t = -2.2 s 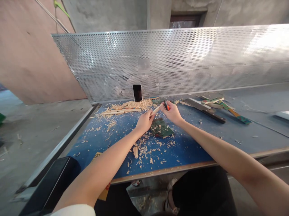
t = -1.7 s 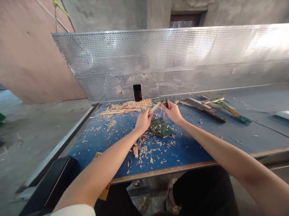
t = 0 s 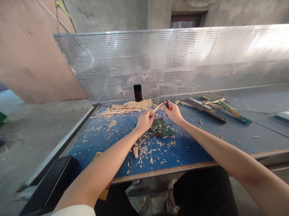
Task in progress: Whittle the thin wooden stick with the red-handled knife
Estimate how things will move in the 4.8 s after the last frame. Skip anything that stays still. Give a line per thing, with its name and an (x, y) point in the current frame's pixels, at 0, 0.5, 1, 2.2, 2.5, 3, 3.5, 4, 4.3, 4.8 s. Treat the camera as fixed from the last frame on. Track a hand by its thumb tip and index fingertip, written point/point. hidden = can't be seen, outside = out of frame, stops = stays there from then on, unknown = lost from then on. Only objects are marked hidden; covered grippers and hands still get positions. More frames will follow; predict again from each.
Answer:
thin wooden stick: (155, 110) (156, 111) (152, 104) (155, 109) (157, 115) (159, 113) (172, 115) (158, 110) (159, 110) (156, 111)
red-handled knife: (169, 106) (172, 104) (162, 111) (162, 114) (167, 107) (170, 106) (188, 96) (181, 99) (175, 102) (170, 105)
left hand: (155, 114)/(154, 115) (156, 115)/(156, 114) (153, 110)/(152, 111) (158, 114)/(154, 115) (159, 119)/(158, 119) (159, 117)/(159, 119) (169, 125)/(169, 124) (155, 118)/(156, 117) (157, 117)/(156, 120) (158, 116)/(155, 119)
right hand: (162, 105)/(162, 107) (165, 101)/(166, 105) (158, 111)/(162, 116) (162, 110)/(164, 114) (167, 105)/(169, 111) (171, 101)/(173, 107) (191, 92)/(188, 100) unknown

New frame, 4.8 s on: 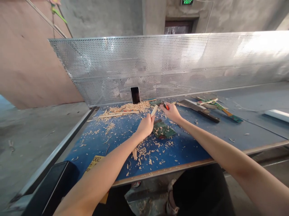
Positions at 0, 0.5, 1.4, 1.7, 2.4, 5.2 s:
thin wooden stick: (153, 113) (152, 114) (168, 120) (155, 114) (150, 122) (150, 111)
red-handled knife: (167, 107) (161, 111) (171, 106) (175, 102) (162, 108) (157, 116)
left hand: (155, 118)/(152, 121) (152, 118)/(152, 121) (166, 120)/(161, 128) (158, 117)/(153, 124) (154, 114)/(155, 119) (151, 115)/(151, 120)
right hand: (161, 106)/(164, 111) (160, 113)/(163, 115) (172, 108)/(173, 109) (174, 103)/(176, 105) (156, 108)/(156, 110) (159, 115)/(156, 113)

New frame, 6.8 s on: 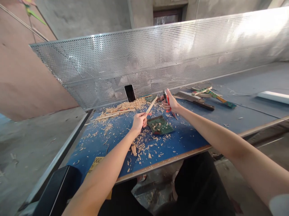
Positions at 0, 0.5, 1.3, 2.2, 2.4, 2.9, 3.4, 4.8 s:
thin wooden stick: (149, 109) (143, 107) (139, 105) (147, 108) (146, 107) (148, 114) (145, 109) (140, 112)
red-handled knife: (167, 100) (165, 99) (157, 108) (155, 110) (154, 109) (155, 104) (160, 101) (149, 110)
left hand: (149, 113)/(152, 115) (129, 105)/(139, 107) (147, 109)/(144, 114) (153, 110)/(148, 115) (152, 111)/(148, 115) (153, 115)/(150, 118) (151, 112)/(149, 113) (144, 104)/(141, 101)
right hand: (165, 91)/(161, 101) (156, 100)/(159, 103) (150, 108)/(157, 113) (155, 111)/(155, 110) (155, 110)/(155, 109) (159, 104)/(160, 105) (154, 101)/(159, 100) (148, 112)/(149, 113)

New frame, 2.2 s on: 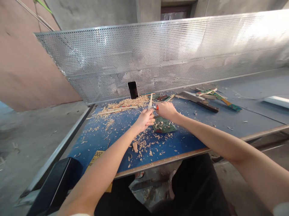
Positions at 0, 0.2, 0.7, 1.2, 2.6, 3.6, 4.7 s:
thin wooden stick: (150, 105) (150, 105) (151, 111) (148, 106) (143, 109) (145, 109) (142, 109)
red-handled knife: (158, 108) (157, 107) (158, 102) (163, 99) (152, 108) (153, 109) (150, 116)
left hand: (157, 108)/(151, 112) (156, 108)/(151, 112) (157, 113)/(153, 115) (154, 110)/(152, 110) (148, 101)/(145, 98) (149, 100)/(147, 97) (145, 100)/(143, 99)
right hand: (158, 108)/(158, 108) (158, 108)/(158, 107) (162, 102)/(163, 103) (158, 99)/(162, 98) (151, 109)/(152, 110) (151, 113)/(155, 115) (147, 117)/(153, 120)

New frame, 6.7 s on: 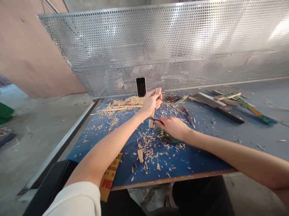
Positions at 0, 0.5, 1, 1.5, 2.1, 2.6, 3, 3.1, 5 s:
thin wooden stick: (153, 113) (151, 113) (149, 112) (151, 113) (149, 110) (149, 110) (148, 109) (148, 109) (148, 114)
left hand: (161, 87)/(159, 98) (158, 86)/(156, 97) (152, 86)/(151, 96) (161, 85)/(158, 98) (158, 85)/(157, 97) (157, 85)/(153, 96) (153, 84)/(151, 96) stops
right hand: (156, 122)/(162, 124) (155, 122)/(161, 123) (153, 122)/(159, 125) (153, 121)/(160, 124) (154, 126)/(163, 130) (155, 121)/(162, 124) stops

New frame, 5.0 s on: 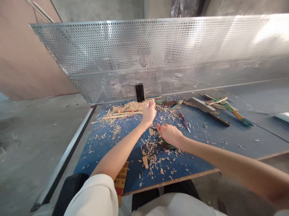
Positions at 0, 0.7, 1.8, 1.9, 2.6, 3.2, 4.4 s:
red-handled knife: (158, 128) (160, 130) (161, 131) (161, 131) (161, 137) (163, 124) (164, 122)
left hand: (154, 98)/(153, 108) (166, 103)/(163, 113) (158, 100)/(158, 107) (159, 100)/(158, 107) (164, 102)/(163, 110) (164, 103)/(162, 109) (165, 102)/(166, 110)
right hand: (159, 128)/(162, 131) (157, 132)/(163, 132) (159, 133)/(163, 132) (159, 133)/(162, 132) (161, 139)/(164, 137) (163, 125)/(166, 126) (164, 123)/(167, 126)

